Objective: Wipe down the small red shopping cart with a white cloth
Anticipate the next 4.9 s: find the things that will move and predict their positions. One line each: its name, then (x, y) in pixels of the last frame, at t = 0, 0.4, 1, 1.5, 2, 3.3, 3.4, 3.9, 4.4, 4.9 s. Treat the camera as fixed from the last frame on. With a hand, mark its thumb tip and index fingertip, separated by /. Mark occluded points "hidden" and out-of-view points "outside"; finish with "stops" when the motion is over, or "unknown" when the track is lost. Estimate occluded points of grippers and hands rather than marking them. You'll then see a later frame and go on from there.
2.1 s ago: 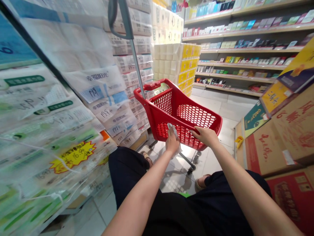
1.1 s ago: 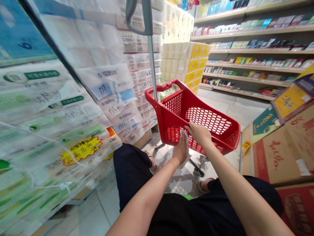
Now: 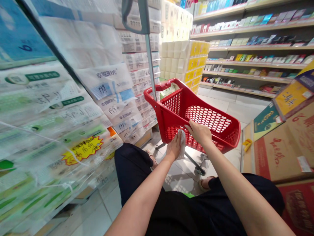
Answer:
white cloth: (182, 143) (175, 141) (179, 143) (176, 145) hidden hidden hidden (175, 147) (178, 146) (182, 148)
left hand: (180, 144)/(180, 131) (174, 144)/(173, 132) (179, 146)/(178, 132) (174, 147)/(172, 132) unknown

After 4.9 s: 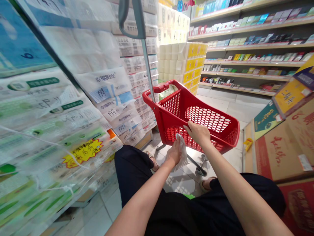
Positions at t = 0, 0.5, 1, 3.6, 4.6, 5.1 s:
white cloth: (182, 149) (183, 141) (179, 133) (176, 142) hidden hidden
left hand: (180, 151)/(179, 136) (181, 151)/(181, 135) (179, 143)/(176, 128) (176, 148)/(174, 135) unknown

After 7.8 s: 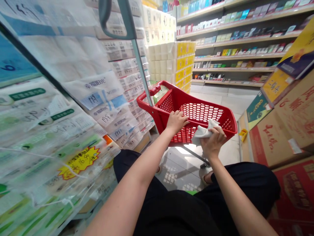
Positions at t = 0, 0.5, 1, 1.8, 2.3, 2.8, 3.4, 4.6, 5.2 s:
white cloth: (205, 132) (189, 140) (222, 140) (202, 137) (231, 141) (191, 136) (218, 142) (201, 131) (242, 135)
left hand: (189, 122)/(185, 120) (198, 126)/(196, 123) (196, 125)/(193, 123) (195, 126)/(191, 123) (197, 126)/(193, 123) (196, 126)/(193, 123) (197, 126)/(193, 123) (198, 125)/(195, 124) (192, 124)/(192, 123)
right hand: (204, 135)/(209, 130) (192, 138)/(195, 130) (230, 140)/(236, 138) (208, 137)/(212, 134) (238, 143)/(246, 142) (194, 139)/(195, 135) (223, 144)/(228, 142) (211, 131)/(213, 129) (250, 131)/(256, 129)

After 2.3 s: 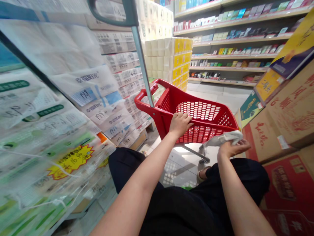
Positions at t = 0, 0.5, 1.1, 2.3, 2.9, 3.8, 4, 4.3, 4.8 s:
white cloth: (226, 138) (187, 134) (213, 139) (197, 128) (236, 132) (207, 129) (228, 131) (210, 128) (196, 133)
left hand: (193, 123)/(190, 120) (193, 123)/(190, 120) (194, 123)/(190, 120) (194, 123)/(192, 121) (189, 122)/(188, 121) (185, 121)/(187, 117) (186, 125)/(189, 118) stops
right hand: (232, 140)/(239, 138) (190, 137)/(191, 132) (217, 141)/(222, 139) (206, 128)/(209, 126) (243, 128)/(249, 126) (216, 129)/(214, 122) (236, 132)/(239, 127) (212, 132)/(216, 127) (194, 138)/(192, 133)

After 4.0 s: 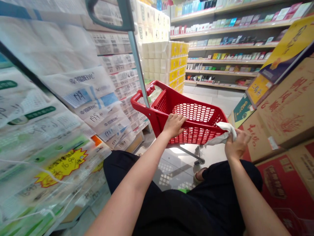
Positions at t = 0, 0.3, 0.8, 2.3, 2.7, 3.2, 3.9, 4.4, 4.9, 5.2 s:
white cloth: (223, 133) (206, 130) (193, 135) (183, 137) (223, 132) (194, 125) (204, 124) (197, 129) (191, 121) (189, 125)
left hand: (183, 127)/(186, 120) (183, 127)/(188, 120) (183, 128)/(188, 120) (184, 127)/(188, 121) (181, 128)/(186, 121) (185, 129)/(188, 116) (184, 129)/(187, 115) (186, 130)/(189, 116) (180, 111)/(180, 109) (186, 114)/(191, 109)
right hand: (231, 134)/(234, 129) (208, 134)/(213, 130) (191, 140)/(189, 135) (185, 137)/(183, 130) (230, 131)/(232, 129) (189, 124)/(189, 120) (205, 125)/(207, 127) (207, 121)/(202, 116) (205, 123)/(202, 125) (203, 124)/(201, 120)

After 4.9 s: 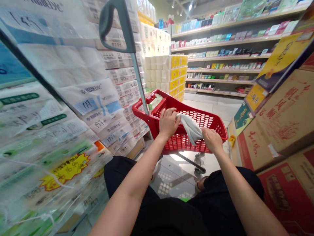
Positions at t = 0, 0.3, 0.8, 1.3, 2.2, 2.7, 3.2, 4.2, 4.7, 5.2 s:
white cloth: (189, 127) (187, 131) (182, 131) (167, 125) (167, 141) (173, 142) (178, 131) (161, 126) (164, 130) (192, 140)
left hand: (179, 118)/(179, 116) (184, 121)/(188, 116) (184, 130)/(188, 127) (169, 126)/(173, 122) (166, 146)/(170, 139) (173, 147)/(174, 142) (178, 134)/(181, 130) (172, 127)/(177, 124) (177, 129)/(179, 125) (201, 141)/(208, 131)
right hand: (203, 130)/(201, 132) (201, 131)/(199, 126) (209, 131)/(206, 126) (206, 132)/(207, 136) (205, 132)/(206, 137) (208, 132)/(209, 137) (208, 133)/(209, 138) (213, 134)/(214, 139) (211, 135)/(212, 140) (207, 136)/(207, 132)

